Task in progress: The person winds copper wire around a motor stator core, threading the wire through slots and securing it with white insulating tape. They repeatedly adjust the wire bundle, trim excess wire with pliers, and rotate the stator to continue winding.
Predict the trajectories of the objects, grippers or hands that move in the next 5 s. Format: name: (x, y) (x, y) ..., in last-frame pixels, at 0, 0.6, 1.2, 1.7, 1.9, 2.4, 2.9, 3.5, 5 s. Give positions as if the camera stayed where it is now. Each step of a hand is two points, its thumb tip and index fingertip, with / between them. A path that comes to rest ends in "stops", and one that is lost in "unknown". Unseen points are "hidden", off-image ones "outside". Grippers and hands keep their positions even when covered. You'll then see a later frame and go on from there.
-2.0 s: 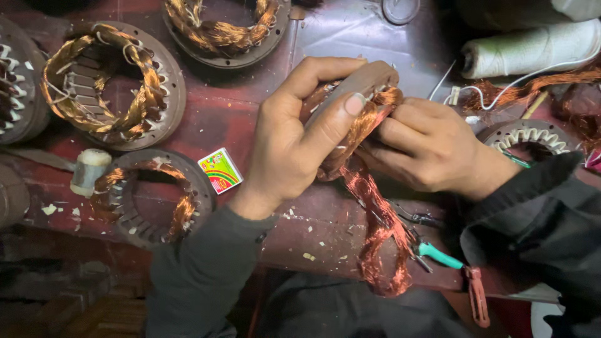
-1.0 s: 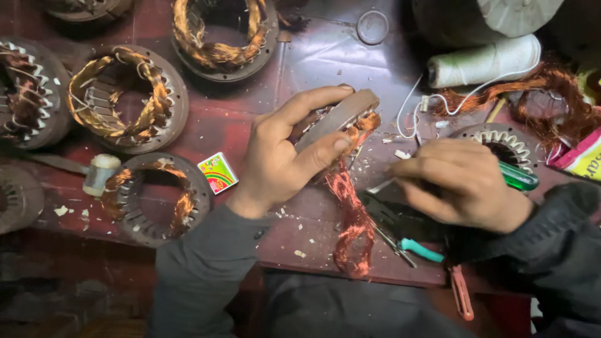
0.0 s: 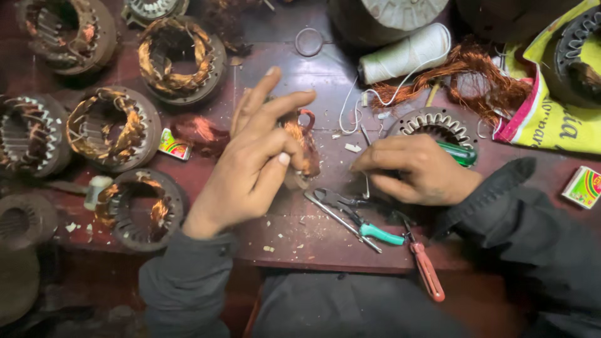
copper-wound stator core: (297, 150) (303, 148) (303, 152) (318, 145) (320, 144) (315, 140) stops
reddish copper wire coil: (199, 134) (232, 98) (271, 83) (294, 70) (286, 72) (280, 77) (279, 77) (273, 74) (273, 74)
thin dark metal pick: (366, 150) (373, 140) stops
left hand: (284, 159)/(296, 161) (278, 170)/(268, 130) (269, 147)/(264, 111) (294, 136)/(294, 109) (297, 144)/(298, 112) (292, 136)/(290, 110) (291, 138)/(291, 115) (297, 145)/(287, 114) (293, 149)/(288, 114)
right hand: (375, 181)/(359, 168) (374, 170)/(360, 149) (346, 198)/(326, 167) (348, 188)/(340, 173) (355, 184)/(345, 172) (352, 193)/(332, 175) (362, 212)/(334, 186) (382, 218)/(353, 189) (375, 227)/(351, 208)

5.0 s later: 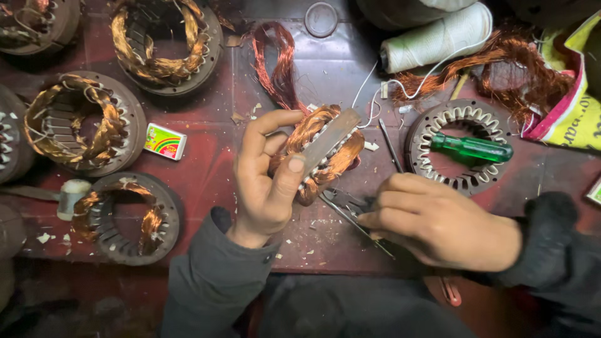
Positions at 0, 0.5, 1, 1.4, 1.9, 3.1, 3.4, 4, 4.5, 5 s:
reddish copper wire coil: (275, 66) (272, 63) (267, 66) (269, 67) (274, 72) (267, 86) (268, 86) (272, 87) (267, 90) (282, 65)
left hand: (299, 158)/(291, 114) (296, 151)/(289, 116) (292, 150)/(290, 116) (294, 152)/(292, 117) (305, 149)/(301, 116) (304, 145)/(301, 120) (306, 142)/(302, 120) (308, 141)/(305, 117) (293, 153)/(293, 125) (310, 164)/(295, 119)
right hand: (385, 240)/(361, 220) (356, 201)/(337, 172) (357, 193)/(337, 171) (356, 194)/(341, 169) (360, 206)/(341, 184) (349, 187)/(347, 179) (347, 180)/(340, 167) (343, 182)/(336, 168) (353, 194)/(347, 182) (387, 199)/(383, 183)

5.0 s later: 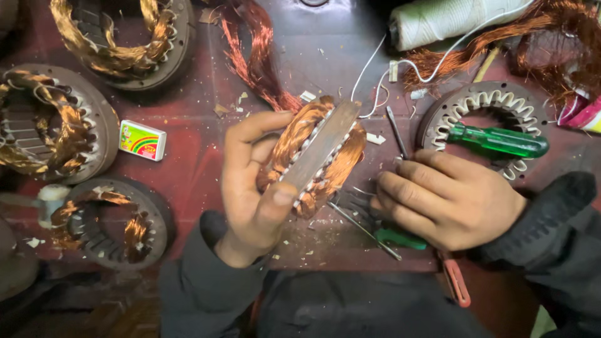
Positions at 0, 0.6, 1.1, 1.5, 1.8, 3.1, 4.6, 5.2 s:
copper-wound stator core: (315, 153) (323, 156) (322, 157) (323, 160) (319, 157) (313, 162) (328, 165) (330, 161)
reddish copper wire coil: (252, 56) (260, 58) (259, 62) (258, 64) (253, 65) (238, 93) (271, 95) (269, 99)
left hand: (291, 186)/(277, 120) (304, 190)/(273, 124) (305, 189)/(277, 123) (301, 183)/(282, 127) (301, 178)/(276, 124) (304, 171)/(272, 117) (287, 176)/(288, 178) (289, 171)/(289, 166)
right hand: (390, 206)/(385, 189) (378, 197)/(386, 185) (381, 203)/(352, 177) (364, 197)/(345, 179) (362, 200)/(345, 180) (364, 190)/(353, 173) (344, 190)/(343, 178) (353, 202)/(356, 190)

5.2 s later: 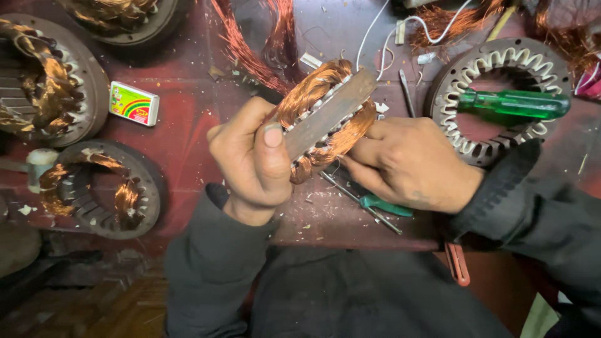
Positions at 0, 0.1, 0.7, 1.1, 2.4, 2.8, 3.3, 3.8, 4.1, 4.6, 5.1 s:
copper-wound stator core: (324, 117) (326, 115) (319, 115) (322, 118) (330, 115) (331, 133) (326, 120) (323, 121) (324, 124) (331, 117) (329, 113)
reddish copper wire coil: (258, 49) (258, 46) (239, 54) (225, 58) (241, 51) (233, 59) (273, 56) (274, 63) (273, 70) (276, 62) (290, 54)
left hand: (277, 125)/(281, 126) (277, 125)/(281, 126) (268, 119)/(278, 132) (275, 133)/(290, 141) (281, 131)/(288, 136) (305, 172)/(297, 142) (284, 138)/(287, 127) (277, 136)/(283, 133) (282, 137)/(289, 123) (287, 132)/(289, 131) (285, 129)/(285, 134)
right hand: (350, 169)/(354, 156) (353, 167)/(349, 154) (356, 168)/(364, 145) (341, 164)/(347, 143) (352, 150)/(362, 136) (347, 157)/(348, 136) (351, 160)/(346, 144) (366, 165)/(348, 143) (373, 173)/(366, 149) (361, 159)/(359, 149) (367, 166)/(367, 146)

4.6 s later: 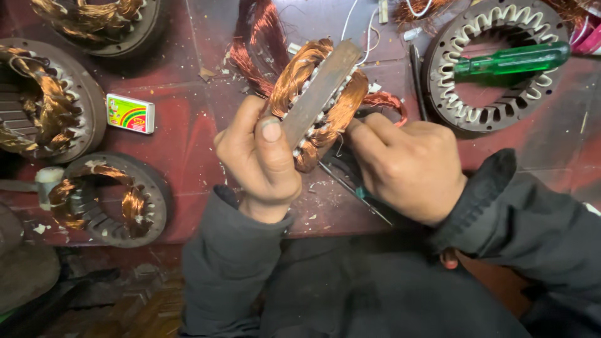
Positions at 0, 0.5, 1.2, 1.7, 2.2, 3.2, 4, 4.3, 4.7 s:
copper-wound stator core: (317, 101) (316, 98) (306, 112) (297, 114) (293, 114) (303, 121) (299, 127) (293, 133) (286, 131)
reddish copper wire coil: (258, 52) (272, 43) (257, 54) (249, 53) (259, 41) (261, 53) (260, 51) (256, 54) (250, 54)
left hand: (272, 119)/(280, 121) (271, 117)/(277, 124) (259, 127)/(264, 108) (277, 136)/(279, 107) (286, 127)/(287, 95) (295, 131)/(301, 97) (288, 135)/(297, 96) (283, 144)/(288, 105) (279, 148)/(279, 129)
right hand: (358, 144)/(354, 133) (364, 149)/(361, 129) (354, 141)/(355, 120) (347, 124)/(349, 107) (336, 125)/(338, 105) (350, 123)/(350, 109) (356, 125)/(361, 112) (351, 132)/(353, 114) (349, 129)/(349, 110)

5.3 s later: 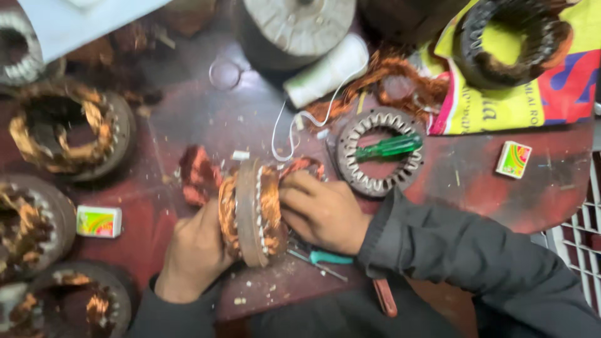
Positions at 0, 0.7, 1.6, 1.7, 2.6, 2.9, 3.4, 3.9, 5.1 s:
copper-wound stator core: (252, 212) (256, 206) (250, 213) (252, 212) (244, 214) (246, 213) (251, 219) (247, 217) (241, 220)
left hand: (253, 226)/(235, 194) (240, 220)/(242, 187) (247, 220)/(245, 189) (246, 223)/(245, 191) (245, 223)/(226, 184) (243, 218)/(221, 195) (246, 223)/(238, 198) (246, 227)/(235, 197) (257, 230)/(235, 195)

